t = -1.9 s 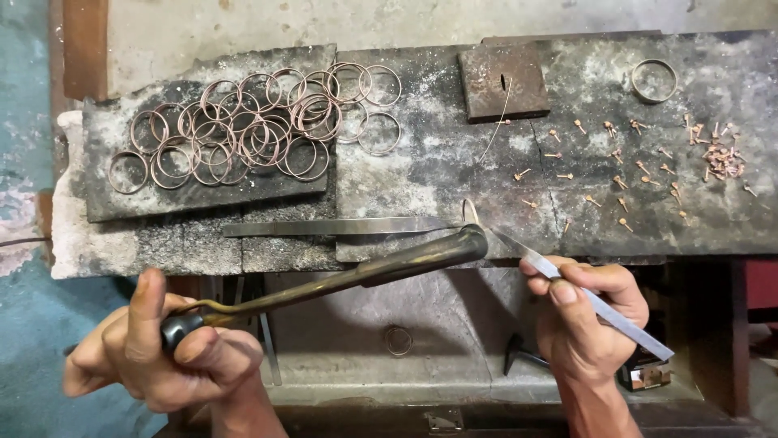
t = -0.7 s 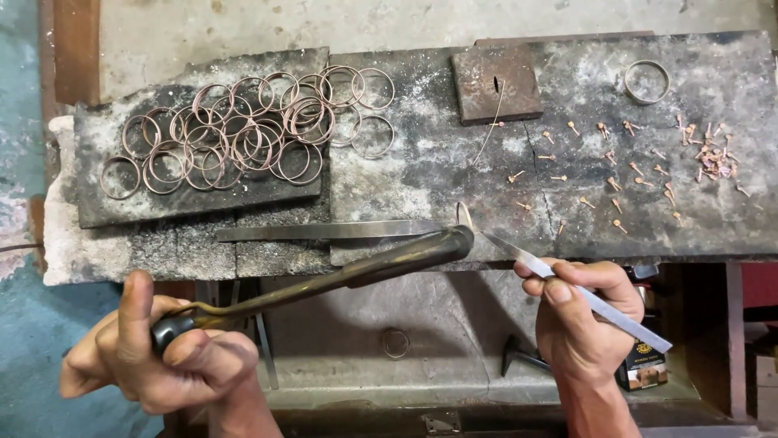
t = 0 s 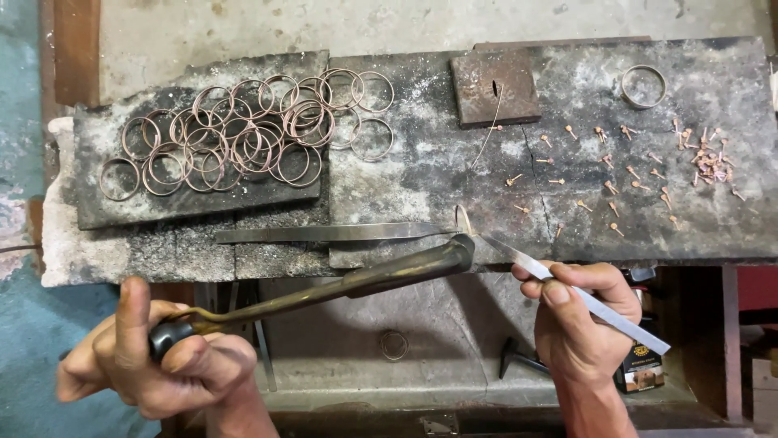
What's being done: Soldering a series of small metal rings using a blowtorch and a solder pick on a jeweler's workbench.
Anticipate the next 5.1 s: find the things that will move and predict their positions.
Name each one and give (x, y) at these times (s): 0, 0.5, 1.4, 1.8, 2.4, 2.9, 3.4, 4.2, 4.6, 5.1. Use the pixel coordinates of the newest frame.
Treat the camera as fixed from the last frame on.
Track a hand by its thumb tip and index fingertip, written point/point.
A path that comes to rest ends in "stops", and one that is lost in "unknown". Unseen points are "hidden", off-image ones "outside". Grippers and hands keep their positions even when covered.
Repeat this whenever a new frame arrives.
brass blowtorch with black nozzle: (321, 293) (321, 292) (324, 293) (324, 293) (325, 293) (298, 279) (279, 256) (290, 268) (283, 268) (257, 257)
steel soldering tweezers: (577, 294) (577, 296) (577, 294) (577, 294) (577, 293) (576, 294) (583, 297) (536, 359) (525, 364) (581, 301)
left hand: (178, 348)/(133, 280) (178, 348)/(136, 276) (177, 348)/(139, 279) (180, 347)/(143, 278) (180, 347)/(136, 279) (155, 362)/(97, 300) (144, 346)/(92, 284) (151, 367)/(130, 298) (140, 370)/(122, 297) (119, 366)/(107, 293)
right hand: (553, 292)/(562, 277) (553, 292)/(562, 277) (554, 294)/(565, 279) (555, 293)/(566, 280) (554, 294)/(566, 279) (553, 294)/(565, 281) (567, 296)/(567, 272) (510, 337)/(520, 322) (502, 332)/(507, 323) (546, 270)/(535, 264)

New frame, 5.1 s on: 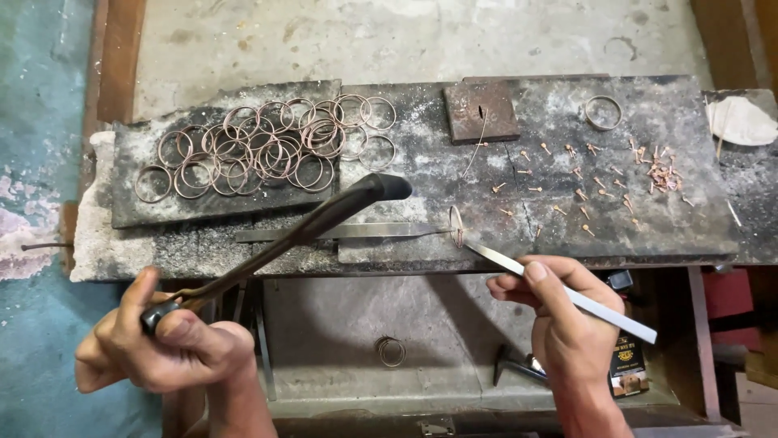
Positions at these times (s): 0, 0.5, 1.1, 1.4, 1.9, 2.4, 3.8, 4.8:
brass blowtorch with black nozzle: (280, 246) (268, 236) (205, 197) (197, 194) (196, 178) (407, 126) (448, 140) (419, 94)
steel soldering tweezers: (562, 292) (732, 167) (546, 33) (462, 92) (547, 112) (566, 292) (566, 274) (586, 237)
thin copper ring: (457, 226) (472, 128) (487, 26) stops
thin copper ring: (351, 111) (351, 111) (351, 111) (351, 111) (406, 171) (463, 234) (467, 227) (455, 226)
left hand: (167, 325)/(150, 273) (158, 312)/(140, 265) (128, 295)/(115, 272) (118, 296)/(104, 276) (138, 291)/(105, 272) (322, 226)/(319, 217) (372, 216)/(362, 216) (355, 234)/(312, 211)
right hand: (530, 265)/(521, 262) (632, 118)/(636, 120) (496, 44)/(497, 33) (400, 100)/(405, 96) (479, 134)/(469, 148) (523, 292)/(523, 265) (553, 264)/(552, 253) (552, 215)/(553, 202)

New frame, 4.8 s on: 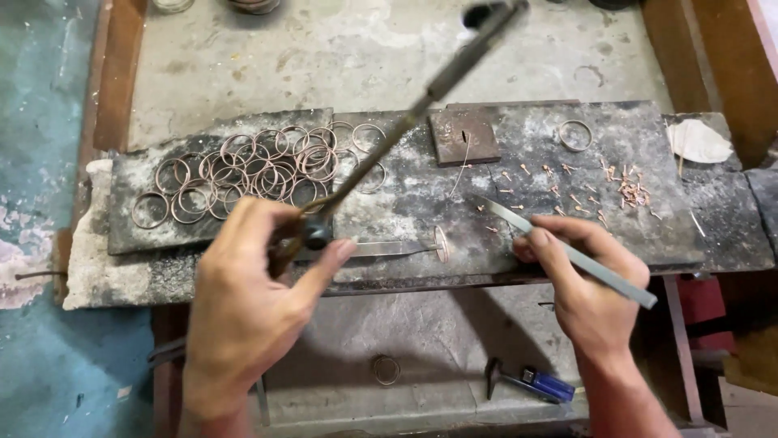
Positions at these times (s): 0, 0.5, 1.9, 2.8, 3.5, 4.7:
brass blowtorch with black nozzle: (407, 124) (307, 228) (330, 285) (330, 282) (326, 280) (288, 214)
steel soldering tweezers: (565, 251) (564, 271) (544, 285) (542, 284) (542, 285) (541, 294)
thin solder wire: (463, 164) (472, 198) (463, 227) (458, 228) (464, 227) (467, 164)
left hand: (351, 254)/(309, 234) (227, 320)/(190, 300) (197, 324)/(183, 274) (198, 323)/(177, 273) (198, 322)/(175, 271) (212, 286)/(187, 256)
right hand: (533, 231)/(534, 219) (539, 257)/(545, 240) (535, 293)/(543, 276) (535, 295)/(542, 275) (531, 294)/(537, 276) (527, 283)/(516, 275)

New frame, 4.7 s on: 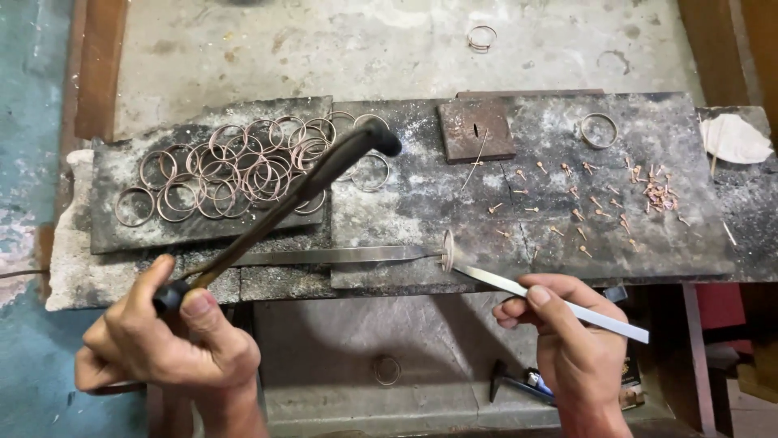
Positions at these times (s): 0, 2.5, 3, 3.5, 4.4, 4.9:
brass blowtorch with black nozzle: (277, 215) (239, 225) (243, 229) (240, 226) (251, 236) (255, 242)
steel soldering tweezers: (551, 303) (725, 329) (632, 334) (729, 320) (629, 329) (599, 319)
small copper pin: hidden (621, 223) (475, 249) stops
left hand: (190, 299)/(165, 262) (159, 291)/(147, 264) (158, 297)/(149, 268) (160, 300)/(150, 271) (164, 303)/(156, 272) (159, 310)/(151, 276)
right hand: (536, 292)/(524, 281) (695, 290)/(707, 293) (591, 304)/(598, 292) (707, 286)/(718, 284) (605, 306)/(612, 302) (579, 305)/(586, 301)

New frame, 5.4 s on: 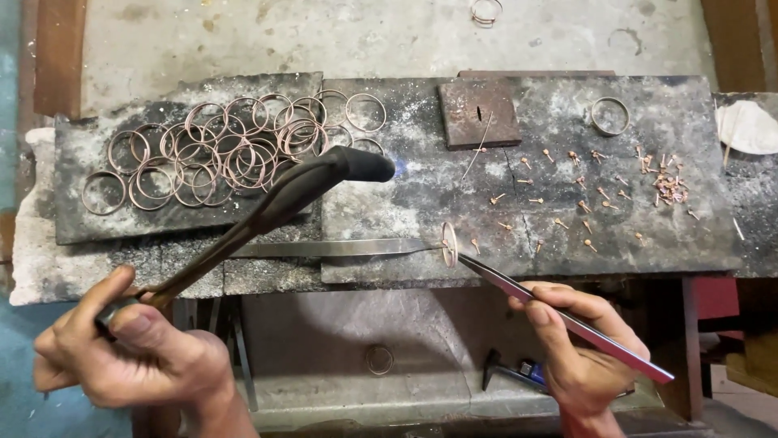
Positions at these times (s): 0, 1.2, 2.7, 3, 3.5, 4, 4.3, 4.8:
brass blowtorch with black nozzle: (243, 232) (234, 240) (297, 302) (310, 302) (314, 307) stops
steel soldering tweezers: (565, 318) (572, 370) (558, 339) (560, 337) (558, 315) (560, 305) stops
left hand: (119, 318)/(120, 275) (113, 324)/(116, 279) (119, 378)/(93, 302) (148, 371)/(111, 299) (152, 380)/(113, 304) (157, 386)/(102, 312) stops
right hand: (535, 304)/(544, 296) (557, 348)/(555, 321) (520, 307)/(532, 302) (527, 309)/(538, 306) (532, 305)/(542, 297) (541, 299)/(547, 286) (540, 296)/(543, 281) (539, 296)/(543, 280)

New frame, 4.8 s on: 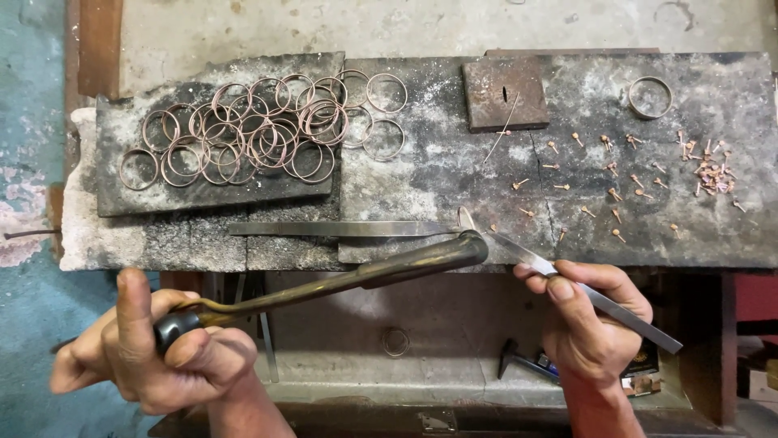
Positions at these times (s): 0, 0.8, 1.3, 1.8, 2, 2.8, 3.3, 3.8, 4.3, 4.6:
brass blowtorch with black nozzle: (331, 286) (322, 293) (322, 291) (320, 289) (319, 290) (332, 290) (332, 289) (334, 290) (335, 289) (312, 274)
left hand: (179, 348)/(131, 275) (166, 349)/(128, 282) (172, 346)/(128, 280) (172, 346)/(127, 280) (169, 347)/(123, 281) (184, 348)/(143, 274) (183, 347)/(144, 276) (186, 345)/(146, 276) (185, 347)/(143, 275) (171, 348)/(116, 281)

